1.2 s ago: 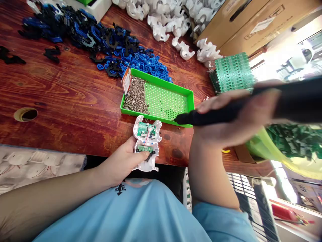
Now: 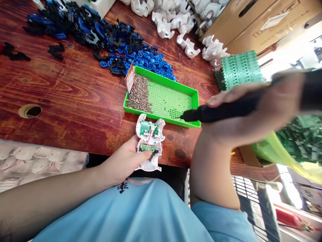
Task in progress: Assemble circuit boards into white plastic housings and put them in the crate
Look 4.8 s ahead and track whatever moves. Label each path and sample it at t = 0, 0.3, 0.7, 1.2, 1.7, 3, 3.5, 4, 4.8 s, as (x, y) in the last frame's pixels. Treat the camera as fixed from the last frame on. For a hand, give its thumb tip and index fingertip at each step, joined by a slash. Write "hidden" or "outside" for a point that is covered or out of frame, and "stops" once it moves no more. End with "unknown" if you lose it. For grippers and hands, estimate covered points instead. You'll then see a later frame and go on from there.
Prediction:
black electric screwdriver: (254, 104) (247, 116) (229, 151) (228, 156) (260, 114) hidden (228, 97) (224, 99) (235, 65)

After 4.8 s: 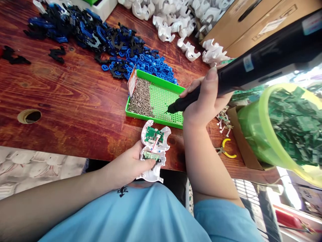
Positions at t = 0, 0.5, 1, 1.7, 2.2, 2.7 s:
black electric screwdriver: (241, 72) (245, 89) (236, 106) hidden hidden (249, 83)
left hand: (161, 161)/(161, 144) (158, 167)/(161, 144) (158, 164)/(160, 138) (158, 163)/(162, 137) (157, 165)/(159, 137) (158, 164)/(161, 143)
right hand: (215, 70)/(214, 72) (259, 72)/(251, 76) unknown

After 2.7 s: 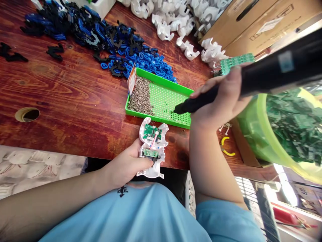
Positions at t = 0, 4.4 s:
black electric screwdriver: (249, 79) (313, 194)
white housing with wired circuit boards: (152, 147) (168, 188)
left hand: (159, 161)/(162, 141) (172, 210)/(172, 171)

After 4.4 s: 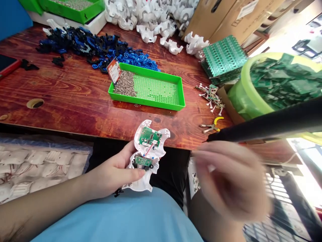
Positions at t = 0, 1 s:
left hand: (148, 170)/(152, 142) (145, 174)/(156, 149)

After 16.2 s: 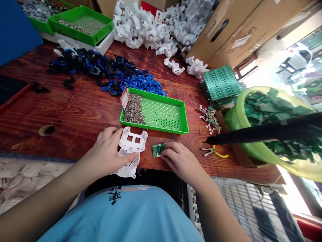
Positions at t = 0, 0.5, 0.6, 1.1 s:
white plastic housing: (130, 151) (136, 158) (134, 156) (134, 156)
small green circuit board: (158, 150) (139, 143) stops
left hand: (134, 152)/(125, 132) (143, 154)/(135, 134) (143, 154)/(137, 136) (143, 156)/(135, 138)
right hand: (164, 156)/(162, 156) (143, 153)/(142, 151) (141, 152)/(140, 150) (142, 151)/(139, 150)

